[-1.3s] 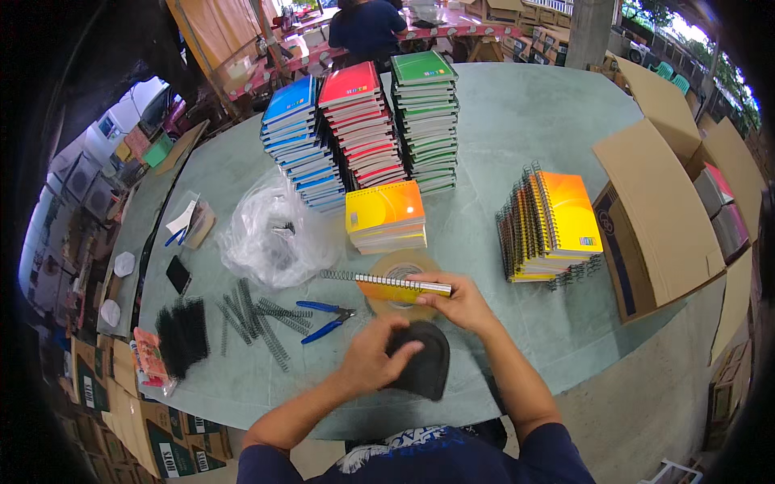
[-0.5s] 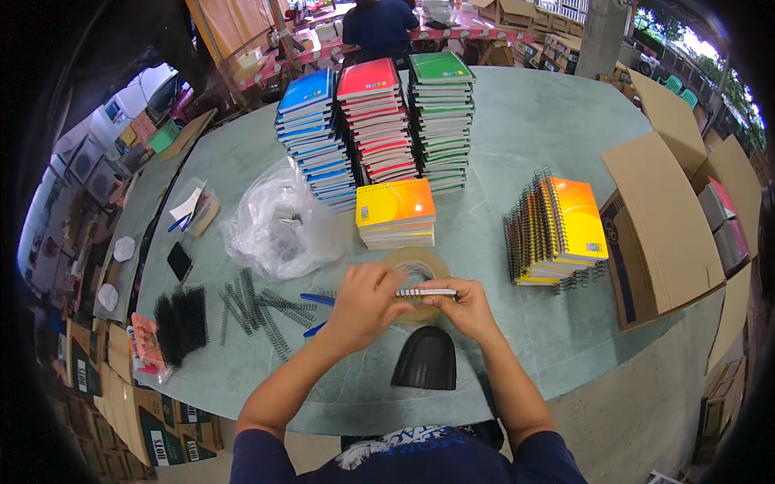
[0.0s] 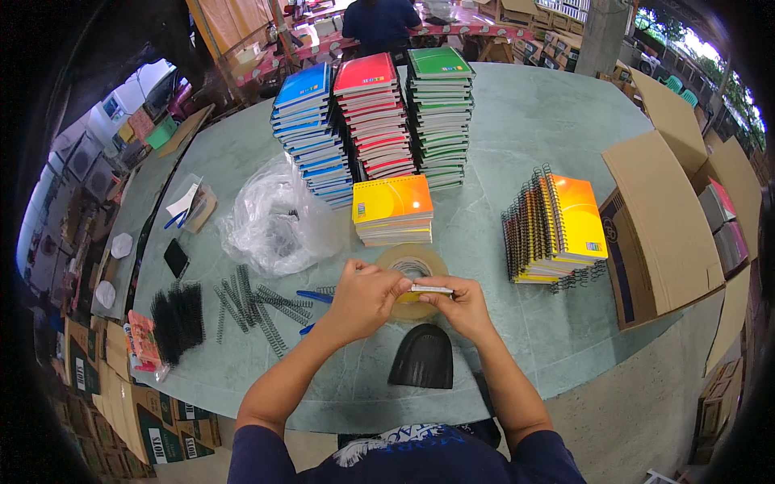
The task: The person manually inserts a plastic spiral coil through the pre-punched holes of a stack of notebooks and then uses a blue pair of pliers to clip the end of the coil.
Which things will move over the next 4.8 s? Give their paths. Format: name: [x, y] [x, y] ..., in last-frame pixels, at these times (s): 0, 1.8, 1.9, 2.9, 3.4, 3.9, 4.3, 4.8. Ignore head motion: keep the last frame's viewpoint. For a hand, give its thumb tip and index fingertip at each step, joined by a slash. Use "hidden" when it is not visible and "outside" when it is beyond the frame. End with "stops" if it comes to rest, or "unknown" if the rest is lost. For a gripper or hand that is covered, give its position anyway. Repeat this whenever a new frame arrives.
yellow-orange notebook: [412, 293] [416, 291] [416, 290] [387, 284] [423, 282] [585, 196] [580, 212] [564, 210]
black spiral coil: [394, 288] [397, 285] [404, 283] [387, 275] [420, 275] [615, 201] [558, 210] [548, 211]
left hand: [403, 296]/[401, 282] [420, 312]/[427, 293] [422, 304]/[426, 284] [443, 299]/[447, 284] [413, 286]/[415, 270] [430, 307]/[439, 293] [422, 304]/[425, 296] [370, 227]/[367, 210]
right hand: [422, 298]/[414, 282] [428, 295]/[420, 281] [428, 293]/[420, 279] [436, 296]/[429, 287] [441, 283]/[443, 280] [594, 207]/[591, 190] [599, 209]/[593, 196] [594, 221]/[600, 195]

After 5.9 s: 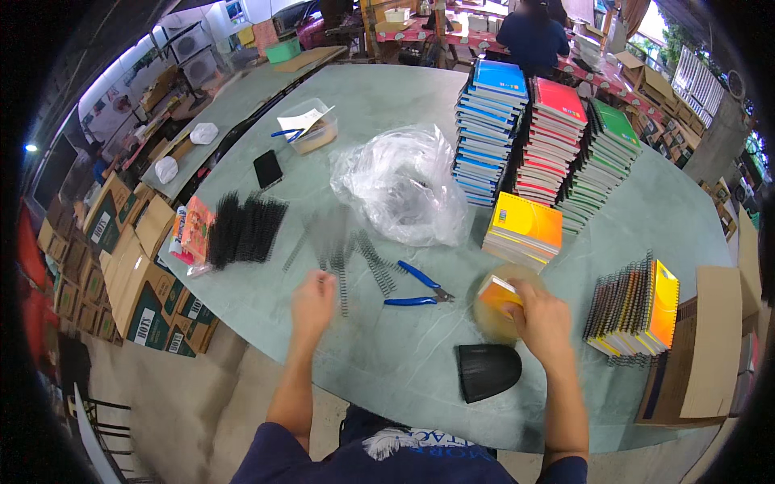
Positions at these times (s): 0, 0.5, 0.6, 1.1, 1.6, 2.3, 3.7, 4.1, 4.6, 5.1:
yellow-orange notebook: [500, 296] [508, 296] [509, 294] [498, 303] [512, 302] [512, 288] [531, 300] [535, 304] [522, 300] [527, 308]
black spiral coil: hidden [344, 252] [346, 251] [346, 270] [387, 271] [466, 272] [461, 283] [467, 265] [481, 275] [505, 292]
black curved rubber pad: [488, 371] [488, 371] [488, 371] [488, 371] [488, 371] [488, 371] [488, 371] [488, 371] [453, 268] [487, 286]
left hand: [334, 284]/[324, 284] [330, 267]/[326, 268] [319, 265]/[317, 266] [331, 283]/[324, 281] [419, 272]/[419, 266] [475, 283]/[486, 258] [477, 292]/[471, 277] [487, 337]/[484, 314] [466, 306]/[481, 273] [479, 294]/[498, 266]
right hand: [512, 304]/[517, 292] [524, 305]/[518, 291] [525, 304]/[520, 289] [514, 305]/[510, 293] [524, 295]/[521, 284] [514, 290]/[514, 277] [490, 292]/[497, 278] [493, 292]/[500, 271] [533, 310]/[535, 295] [533, 316]/[534, 302]

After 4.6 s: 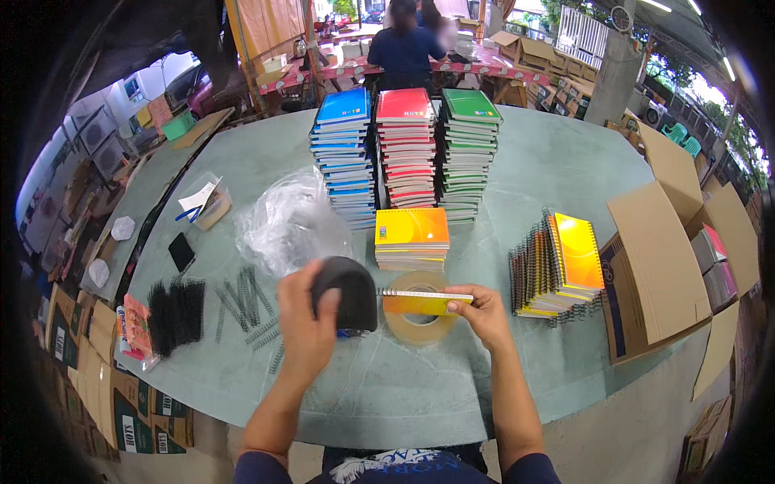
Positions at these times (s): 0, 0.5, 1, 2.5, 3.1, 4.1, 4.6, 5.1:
yellow-orange notebook: [424, 302] [433, 308] [436, 313] [426, 308] [432, 312] [450, 320] [433, 312] [432, 316]
black spiral coil: [381, 292] [412, 299] hidden [385, 292] hidden hidden [426, 303] [429, 308]
black curved rubber pad: [345, 295] [378, 302] [404, 311] [415, 380] [401, 304] [424, 311] [412, 379] [412, 379]
left hand: [373, 325]/[374, 291] [377, 311]/[382, 281] [381, 309]/[387, 284] [408, 358]/[394, 340] [394, 306]/[402, 282] [424, 313]/[428, 295] [417, 324]/[422, 302] [426, 319]/[419, 300]
right hand: [444, 306]/[443, 292] [449, 312]/[444, 299] [443, 317]/[437, 305] [447, 312]/[442, 300] [443, 314]/[439, 303] [440, 327]/[428, 313] [438, 315]/[433, 300] [445, 318]/[438, 305]

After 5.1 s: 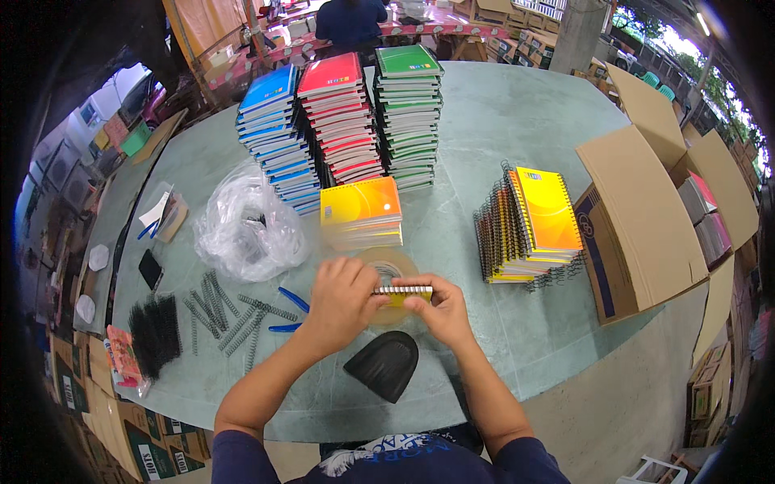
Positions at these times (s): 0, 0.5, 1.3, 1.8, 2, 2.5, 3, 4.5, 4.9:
yellow-orange notebook: [390, 298] [363, 288] [529, 205] [544, 205] stops
yellow-orange notebook: [360, 201] [360, 201] [360, 201] [360, 201] [355, 202] [391, 282] [365, 283] [380, 304] [380, 294]
black spiral coil: [385, 289] [354, 279] [506, 183] [519, 205] stops
black spiral coil: hidden hidden hidden hidden hidden hidden [258, 323] [323, 297] [326, 293]
left hand: [384, 302]/[374, 282] [419, 301]/[422, 282] [346, 256]/[331, 226] [355, 248]/[353, 232] [343, 238]/[345, 220] [353, 314]/[353, 306] [259, 331]/[253, 324] [330, 307]/[326, 289] [344, 348]/[352, 329]
right hand: [407, 296]/[397, 284] [411, 299]/[409, 292] [548, 258]/[540, 226] [530, 256]/[535, 229] [520, 283]/[519, 263] [412, 275]/[410, 266] [383, 286]/[384, 273] [353, 299]/[353, 287] [358, 292]/[360, 279]

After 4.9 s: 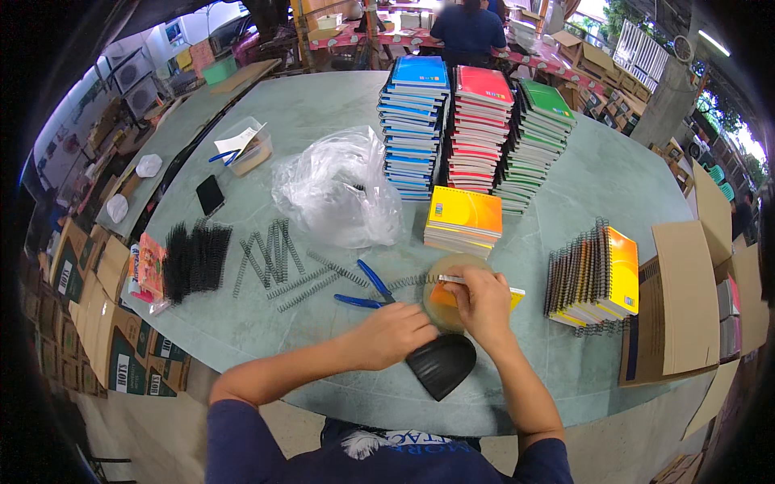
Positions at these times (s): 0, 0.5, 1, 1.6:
black spiral coil: [412, 281] [396, 279] [402, 264] [406, 246]
blue-handled pliers: [369, 292] [376, 301] [404, 280] [411, 279]
left hand: [406, 337]/[420, 322] [364, 309]/[372, 290] [401, 298]/[393, 278] [389, 294]/[390, 277]

